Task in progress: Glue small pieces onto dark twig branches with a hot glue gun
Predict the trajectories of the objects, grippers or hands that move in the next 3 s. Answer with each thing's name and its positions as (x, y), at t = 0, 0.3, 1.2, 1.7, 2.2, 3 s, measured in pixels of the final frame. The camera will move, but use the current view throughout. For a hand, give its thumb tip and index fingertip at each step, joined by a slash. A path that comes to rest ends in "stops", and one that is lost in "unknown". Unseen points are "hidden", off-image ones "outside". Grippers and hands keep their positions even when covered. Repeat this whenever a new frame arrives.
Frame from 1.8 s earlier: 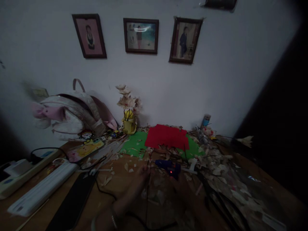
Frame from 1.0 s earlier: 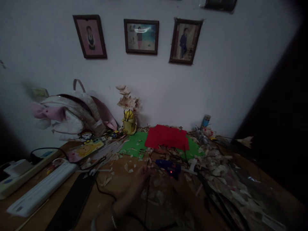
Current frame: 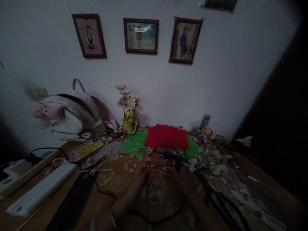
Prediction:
blue hot glue gun: (174, 160) (165, 159) stops
thin dark twig: (148, 173) (147, 172) (147, 167) stops
left hand: (152, 166)/(148, 172) (151, 167)/(147, 171) (152, 168)/(151, 170) (156, 171)/(155, 175) (158, 172)/(155, 177) (157, 174)/(155, 178)
right hand: (171, 165)/(172, 164) (164, 163)/(166, 160) (162, 176)/(160, 176) (159, 175)/(158, 174) (159, 175)/(158, 178) (159, 176)/(158, 178)

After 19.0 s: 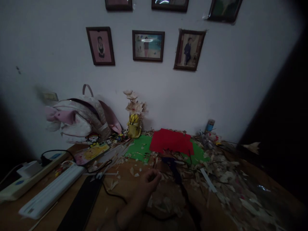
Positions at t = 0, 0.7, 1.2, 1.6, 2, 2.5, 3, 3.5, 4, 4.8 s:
thin dark twig: (153, 167) (154, 168) (152, 173) (152, 174) (152, 173) (151, 177) stops
left hand: (162, 173)/(158, 178) (160, 175)/(156, 184) (166, 183)/(163, 188) (164, 180)/(163, 185) (164, 181)/(163, 183) (167, 185)/(164, 186) (168, 185)/(166, 186) (168, 184)/(166, 187) (167, 184)/(165, 185) (170, 190)/(167, 183)

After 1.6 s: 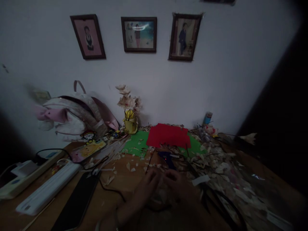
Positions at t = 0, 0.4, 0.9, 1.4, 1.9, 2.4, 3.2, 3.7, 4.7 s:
left hand: (159, 174)/(158, 179) (159, 175)/(159, 177) (162, 178)/(160, 179) (163, 179)/(161, 180) (162, 178)/(161, 180) (162, 178)/(161, 179) (164, 184)/(162, 177) (162, 179)/(160, 179) (163, 179)/(161, 181)
right hand: (164, 177)/(164, 178) (166, 170)/(167, 171) (165, 171)/(165, 171) (164, 173)/(166, 175) (164, 173)/(166, 176) (167, 170)/(168, 172) (163, 172)/(165, 177) (164, 173)/(165, 176) (164, 172)/(164, 175)

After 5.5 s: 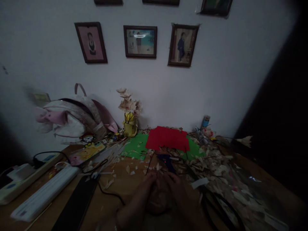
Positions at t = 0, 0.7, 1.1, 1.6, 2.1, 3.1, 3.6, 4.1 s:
left hand: (157, 175)/(159, 183) (157, 174)/(158, 179) (159, 176)/(159, 180) (163, 180)/(159, 183) (163, 182)/(159, 183) (162, 179)/(160, 183) (161, 178)/(160, 182) unknown

